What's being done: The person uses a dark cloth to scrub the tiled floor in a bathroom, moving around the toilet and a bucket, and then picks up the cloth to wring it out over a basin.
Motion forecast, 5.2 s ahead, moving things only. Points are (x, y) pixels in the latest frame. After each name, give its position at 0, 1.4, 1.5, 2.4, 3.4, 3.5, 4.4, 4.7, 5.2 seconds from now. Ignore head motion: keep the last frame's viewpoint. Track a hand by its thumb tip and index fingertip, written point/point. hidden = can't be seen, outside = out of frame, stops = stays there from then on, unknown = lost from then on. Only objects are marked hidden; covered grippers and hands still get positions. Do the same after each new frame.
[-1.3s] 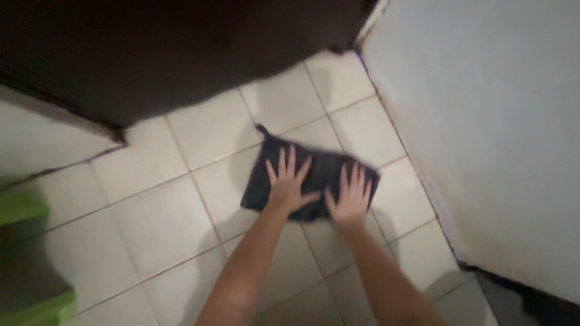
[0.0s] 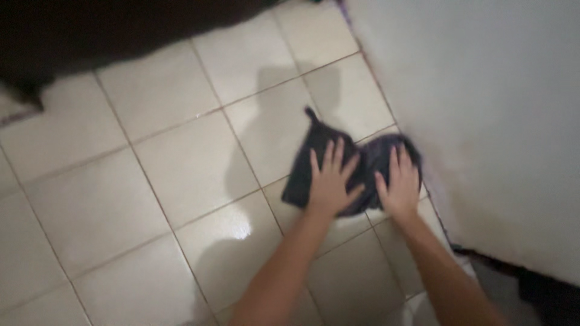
dark cleaning cloth: (355, 172) (442, 240) (455, 265) (410, 260) (316, 181) (315, 175) (432, 311) (398, 284) (240, 186)
left hand: (363, 187)/(356, 153) (445, 262)/(443, 220) (458, 288)/(465, 250) (415, 273)/(406, 233) (326, 187)/(301, 151) (324, 184)/(300, 148) outside/(434, 296) (396, 310)/(393, 270) (232, 200)/(209, 155)
right hand: (375, 176)/(395, 148) (458, 259)/(483, 239) (470, 277)/(499, 261) (424, 271)/(448, 252) (331, 182)/(346, 149) (329, 179)/(344, 145) (445, 317)/(475, 302) (403, 286)/(433, 269) (255, 207)/(271, 165)

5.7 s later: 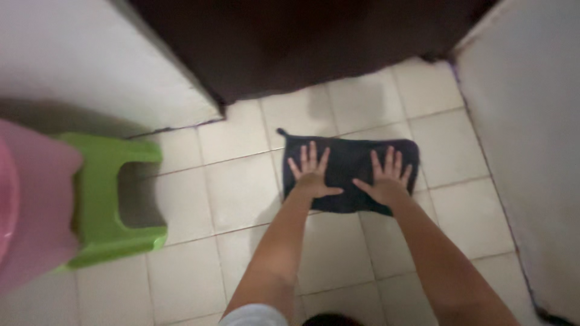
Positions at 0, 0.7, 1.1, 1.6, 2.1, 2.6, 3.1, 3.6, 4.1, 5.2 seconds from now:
dark cleaning cloth: (349, 172) (343, 151) (266, 181) (192, 285) (168, 230) (178, 247) (196, 264) outside outside outside
left hand: (341, 196)/(325, 149) (342, 168)/(326, 140) (274, 202)/(244, 176) (220, 299)/(172, 289) (188, 238)/(144, 240) (202, 265)/(162, 260) (230, 280)/(185, 268) outside outside outside
right hand: (354, 182)/(375, 151) (345, 150)/(367, 123) (268, 181)/(279, 150) (198, 284)/(180, 256) (170, 222)/(160, 193) (182, 239)/(164, 215) (199, 261)/(174, 241) outside outside outside

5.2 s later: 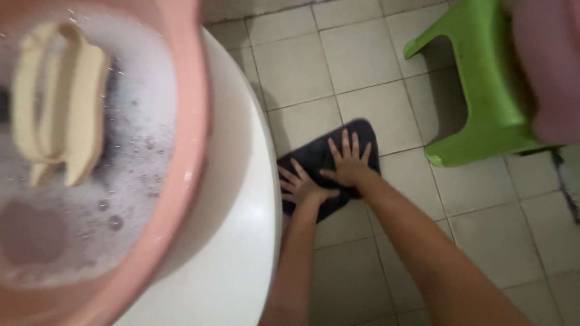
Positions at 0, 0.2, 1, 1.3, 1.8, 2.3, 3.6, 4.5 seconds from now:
dark cleaning cloth: (322, 168) (317, 145) (312, 243) (295, 311) (286, 262) (297, 233) outside outside
left hand: (340, 192)/(287, 160) (339, 167)/(284, 143) (327, 277)/(294, 240) outside/(277, 304) (318, 279)/(258, 265) (314, 244)/(265, 234) outside outside
right hand: (320, 173)/(331, 139) (317, 147)/(323, 112) (316, 242)/(321, 208) (306, 325)/(297, 292) (291, 261)/(284, 227) (288, 223)/(279, 194) outside/(259, 322) outside

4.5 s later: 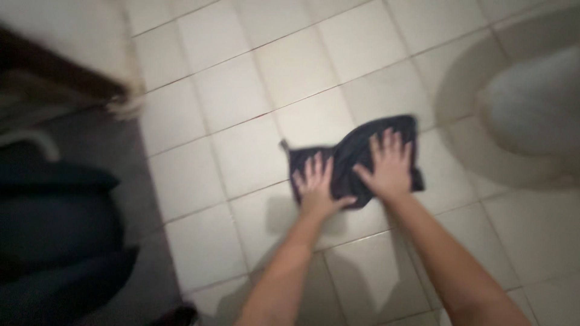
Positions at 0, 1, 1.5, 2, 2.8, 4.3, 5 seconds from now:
dark cleaning cloth: (352, 167) (301, 143) (322, 88) (302, 147) (300, 131) (287, 44) (288, 113)
left hand: (355, 202)/(328, 156) (286, 139)/(264, 123) (314, 89)/(299, 64) (300, 160)/(280, 123) (301, 149)/(263, 108) (298, 60)/(255, 49) (293, 130)/(271, 106)
right hand: (355, 167)/(376, 133) (314, 146)/(324, 119) (330, 86)/(343, 58) (311, 148)/(329, 121) (303, 142)/(326, 108) (292, 41)/(285, 2) (294, 113)/(302, 83)

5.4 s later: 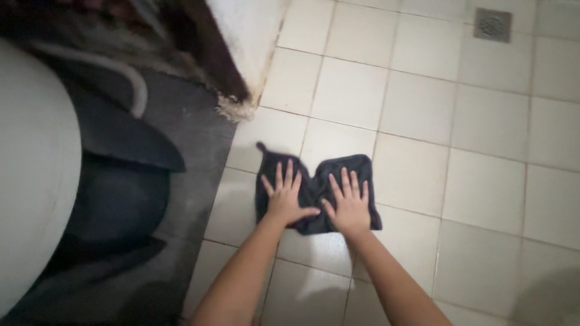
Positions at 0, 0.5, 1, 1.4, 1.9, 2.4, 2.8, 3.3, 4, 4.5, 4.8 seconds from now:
dark cleaning cloth: (315, 195) (316, 125) (311, 128) (356, 212) (407, 198) (421, 171) (428, 160) (442, 161) (436, 129) (472, 128) (540, 200)
left hand: (318, 213)/(298, 171) (318, 143)/(297, 100) (315, 144)/(295, 111) (355, 233)/(352, 196) (403, 207)/(406, 178) (417, 174)/(420, 151) (421, 166)/(426, 143) (439, 166)/(443, 142) (432, 140)/(423, 118) (463, 138)/(457, 118) (533, 202)/(538, 177)
right hand: (322, 201)/(332, 174) (321, 126)/(334, 99) (319, 129)/(330, 107) (360, 221)/(375, 201) (415, 198)/(441, 184) (430, 167)/(455, 156) (434, 158)/(457, 145) (444, 162)/(466, 146) (440, 126)/(464, 107) (480, 126)/(502, 109) (547, 200)/outside

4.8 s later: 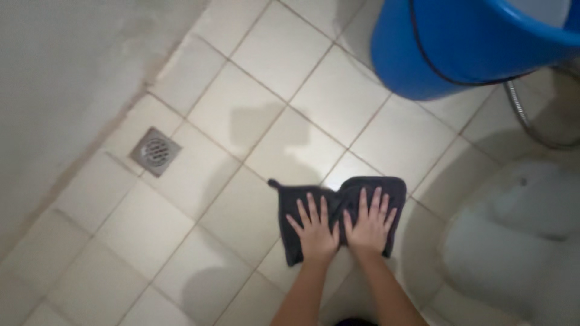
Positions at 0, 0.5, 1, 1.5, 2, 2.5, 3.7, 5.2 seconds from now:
dark cleaning cloth: (339, 217) (356, 147) (353, 158) (330, 157) (319, 99) (311, 87) (335, 179) (368, 111)
left hand: (338, 221)/(321, 197) (356, 148)/(340, 125) (349, 165)/(342, 140) (329, 171)/(319, 147) (321, 108)/(303, 87) (312, 98)/(294, 78) (336, 183)/(313, 170) (366, 113)/(359, 86)
right hand: (343, 210)/(363, 186) (365, 140)/(394, 126) (359, 152)/(383, 134) (333, 156)/(340, 128) (321, 93)/(326, 61) (312, 82)/(316, 54) (340, 175)/(343, 148) (373, 109)/(392, 87)

